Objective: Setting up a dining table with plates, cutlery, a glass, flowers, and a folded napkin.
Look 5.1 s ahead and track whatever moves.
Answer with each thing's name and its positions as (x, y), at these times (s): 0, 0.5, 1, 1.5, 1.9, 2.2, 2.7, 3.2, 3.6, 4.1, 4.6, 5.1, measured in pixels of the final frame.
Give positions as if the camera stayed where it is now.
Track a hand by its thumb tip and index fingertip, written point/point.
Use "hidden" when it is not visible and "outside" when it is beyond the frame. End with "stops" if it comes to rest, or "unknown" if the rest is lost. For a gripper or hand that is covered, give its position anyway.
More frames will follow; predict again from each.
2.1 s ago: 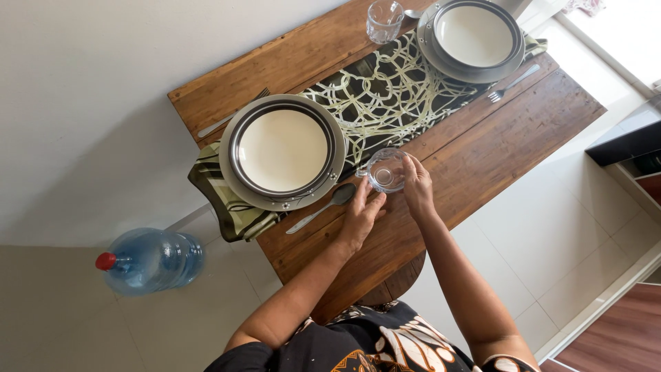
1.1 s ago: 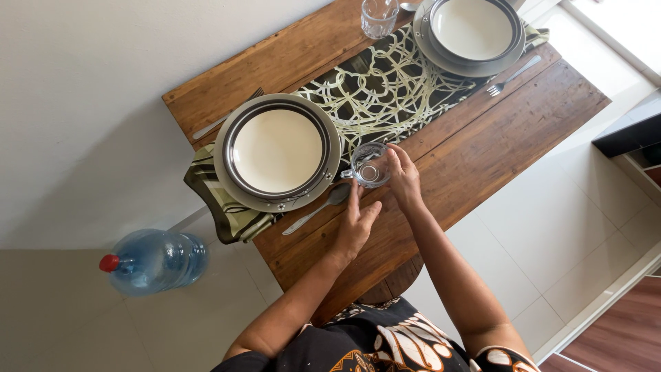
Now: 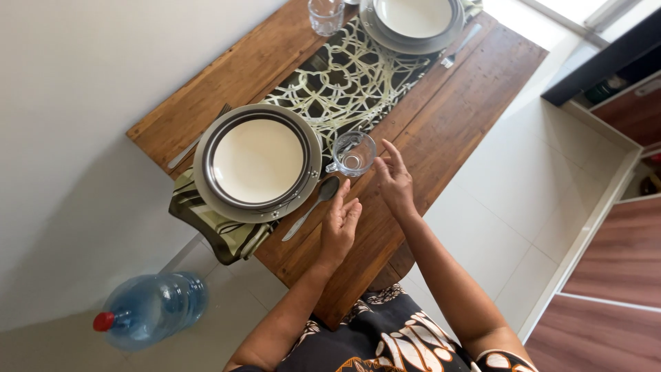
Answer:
left hand: (357, 205)/(347, 181) (352, 206)/(345, 185) (364, 215)/(353, 189) (460, 256)/(456, 228) (596, 318)/(595, 286) outside outside outside outside outside outside outside
right hand: (377, 160)/(384, 143) (360, 175)/(365, 165) (373, 192)/(386, 167) (489, 257)/(502, 236) (619, 336)/(634, 316) outside outside outside outside outside outside outside

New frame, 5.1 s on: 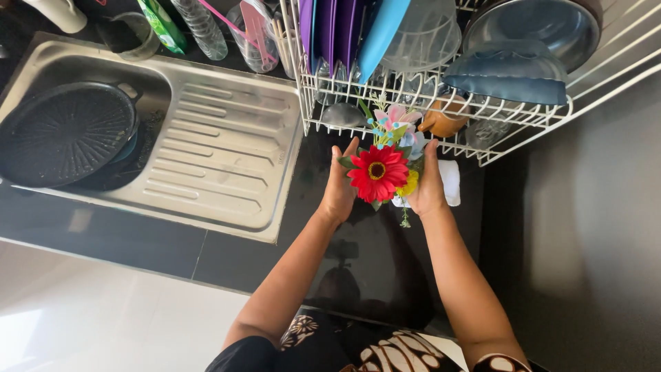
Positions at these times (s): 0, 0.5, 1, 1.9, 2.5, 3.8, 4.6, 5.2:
vase of colorful flowers: (382, 167) (370, 177) (318, 233) outside outside outside hidden hidden
left hand: (332, 149)/(356, 140) (329, 161)/(356, 144) (260, 239)/(293, 206) outside outside outside unknown
right hand: (436, 142)/(404, 132) (420, 152)/(386, 142) (359, 204)/(320, 198) outside outside outside unknown

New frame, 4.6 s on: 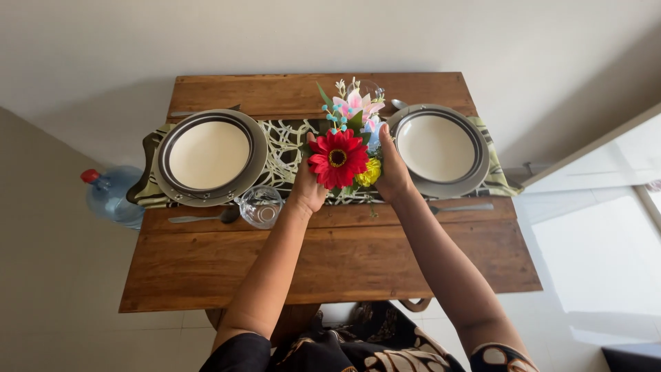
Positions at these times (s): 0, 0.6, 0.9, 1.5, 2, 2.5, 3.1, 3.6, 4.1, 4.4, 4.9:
vase of colorful flowers: (344, 151) (333, 131) stops
left hand: (308, 139)/(336, 142) (296, 128)/(321, 124) (295, 128)/(321, 123) (298, 132)/(315, 126) (301, 142)/(309, 142) (312, 173)/(320, 163) (317, 222)/(334, 205) (315, 243)/(334, 224) (309, 270)/(324, 245) (322, 304)/(334, 273) outside/(295, 346)
right hand: (385, 126)/(360, 122) (367, 101)/(342, 106) (369, 98)/(339, 103) (381, 99)/(349, 101) (396, 104)/(353, 111) (403, 138)/(373, 137) (401, 195)/(370, 184) (398, 222)/(366, 206) (387, 234)/(352, 223) (397, 256)/(357, 245) (346, 318)/(310, 308)

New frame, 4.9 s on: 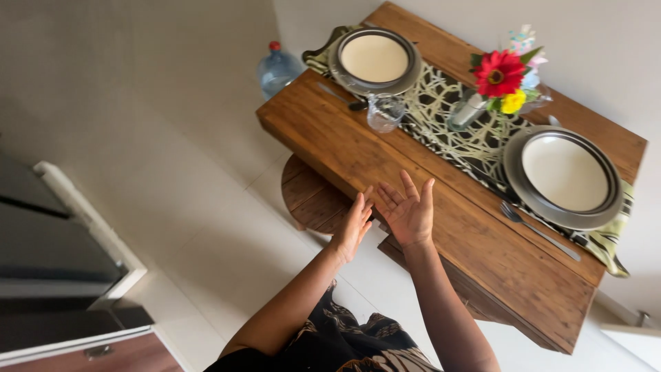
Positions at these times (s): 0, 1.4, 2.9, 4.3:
left hand: (357, 194)/(369, 187) (33, 273)/(68, 255) outside outside
right hand: (434, 181)/(401, 172) (122, 232)/(113, 240) outside outside

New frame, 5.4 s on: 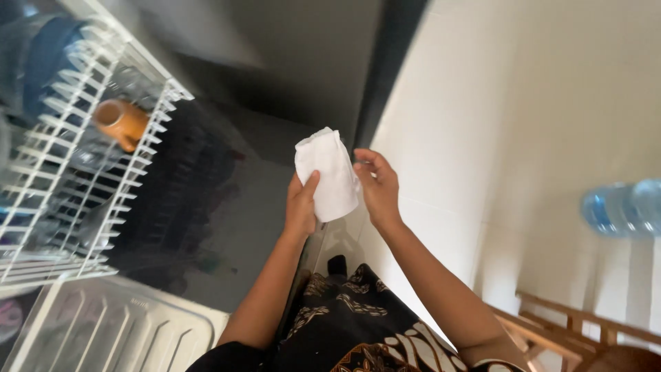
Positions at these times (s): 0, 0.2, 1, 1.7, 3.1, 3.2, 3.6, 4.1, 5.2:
white cloth napkin: (327, 175) (393, 190) (618, 240) outside outside outside outside outside outside
left hand: (317, 172)/(318, 159) (371, 179)/(374, 165) (557, 212)/(546, 179) outside outside outside outside outside outside
right hand: (356, 166)/(355, 154) (422, 169)/(426, 155) (595, 214)/(583, 207) outside outside outside outside outside outside

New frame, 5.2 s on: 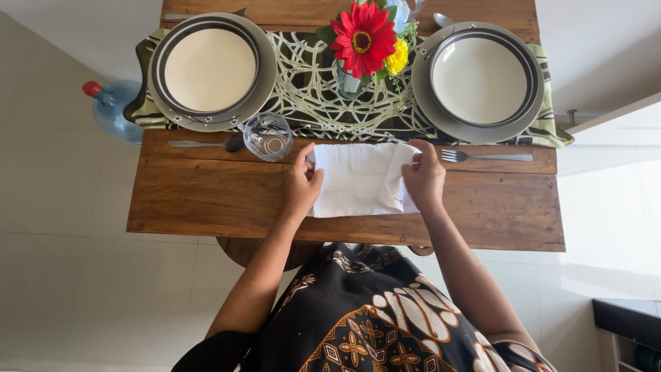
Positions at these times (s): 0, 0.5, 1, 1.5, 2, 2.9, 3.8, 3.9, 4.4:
white cloth napkin: (364, 179) (386, 145) (365, 176) (367, 178) (364, 182) (379, 141) (368, 192) stops
left hand: (321, 170)/(313, 144) (310, 163)/(304, 123) (305, 188)/(303, 167) (307, 174)/(311, 162) (305, 180)/(306, 167) (299, 135)/(296, 130) (316, 201)/(305, 199) (314, 187)/(304, 181) (319, 181)/(317, 165)
right hand: (406, 165)/(413, 143) (465, 158)/(479, 109) (428, 185)/(427, 170) (431, 186)/(427, 175) (426, 192)/(425, 180) (464, 137)/(463, 128) (441, 207)/(430, 202) (436, 195)/(428, 192) (416, 194)/(425, 175)

